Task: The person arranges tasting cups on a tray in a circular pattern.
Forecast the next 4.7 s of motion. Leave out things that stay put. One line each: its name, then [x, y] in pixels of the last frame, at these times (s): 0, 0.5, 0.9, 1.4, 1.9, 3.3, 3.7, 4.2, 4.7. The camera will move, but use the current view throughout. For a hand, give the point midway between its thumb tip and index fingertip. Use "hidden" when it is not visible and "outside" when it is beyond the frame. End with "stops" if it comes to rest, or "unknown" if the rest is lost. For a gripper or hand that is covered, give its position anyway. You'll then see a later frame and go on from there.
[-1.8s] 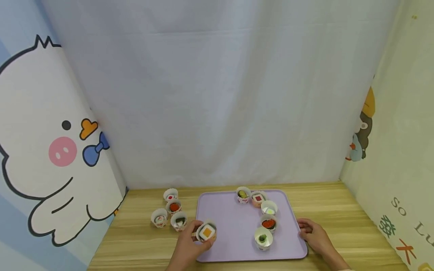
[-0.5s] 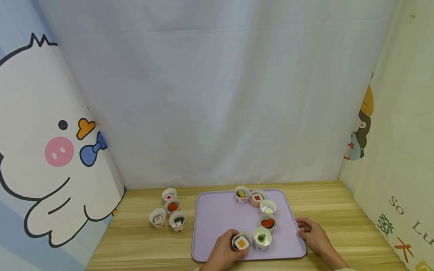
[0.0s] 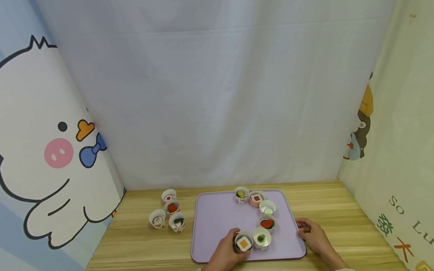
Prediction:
left hand: [242, 237] [237, 235] [232, 237] [224, 231] [212, 223] [162, 214] [156, 212] stops

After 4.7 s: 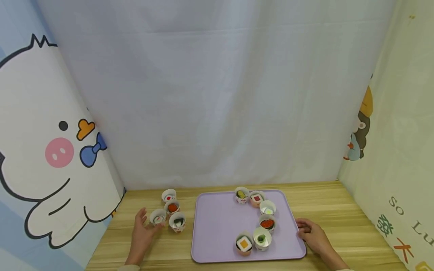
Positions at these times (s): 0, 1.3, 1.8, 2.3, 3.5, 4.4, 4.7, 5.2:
paper cup with pink and white sushi: [158, 218] [158, 218] [154, 218] [153, 221] [180, 218] [209, 228] [216, 231] [222, 234]
left hand: [154, 211] [160, 212] [157, 211] [156, 214] [183, 211] [212, 221] [218, 225] [224, 228]

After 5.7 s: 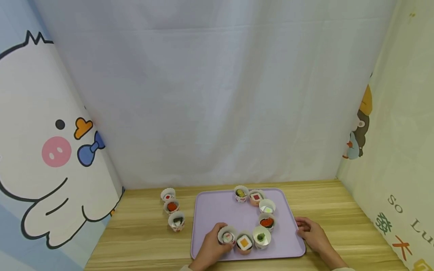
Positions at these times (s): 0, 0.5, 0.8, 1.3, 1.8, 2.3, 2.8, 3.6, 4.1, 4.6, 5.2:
left hand: [227, 231] [227, 230] [226, 228] [218, 221] [207, 209] [195, 201] [185, 198] [177, 199] [176, 203] [174, 209] [176, 213]

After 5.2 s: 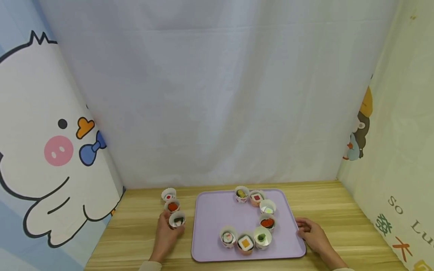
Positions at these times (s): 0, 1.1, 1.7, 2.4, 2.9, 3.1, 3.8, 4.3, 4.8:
paper cup with dark seaweed rice ball: [178, 221] [179, 221] [183, 215] [194, 214] [206, 216] [209, 217] [216, 221] stops
left hand: [177, 213] [181, 215] [184, 209] [196, 209] [206, 212] [210, 213] [216, 216] stops

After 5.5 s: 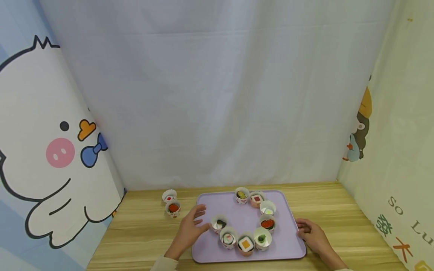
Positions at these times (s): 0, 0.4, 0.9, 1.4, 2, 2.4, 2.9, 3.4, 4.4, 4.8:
left hand: [206, 209] [194, 201] [178, 196] [170, 197] [172, 200] [174, 202] [174, 202] [175, 202] stops

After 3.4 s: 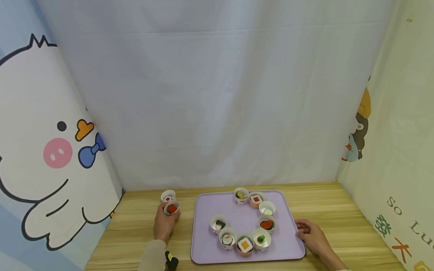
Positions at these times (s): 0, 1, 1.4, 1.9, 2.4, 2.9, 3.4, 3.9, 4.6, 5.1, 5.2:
paper cup with red roe sushi: [172, 209] [170, 214] [173, 213] [181, 205] [187, 202] [193, 202] [200, 198] [208, 200] [216, 203] stops
left hand: [174, 203] [173, 207] [176, 205] [183, 199] [190, 197] [195, 197] [202, 193] [210, 195] [217, 199] stops

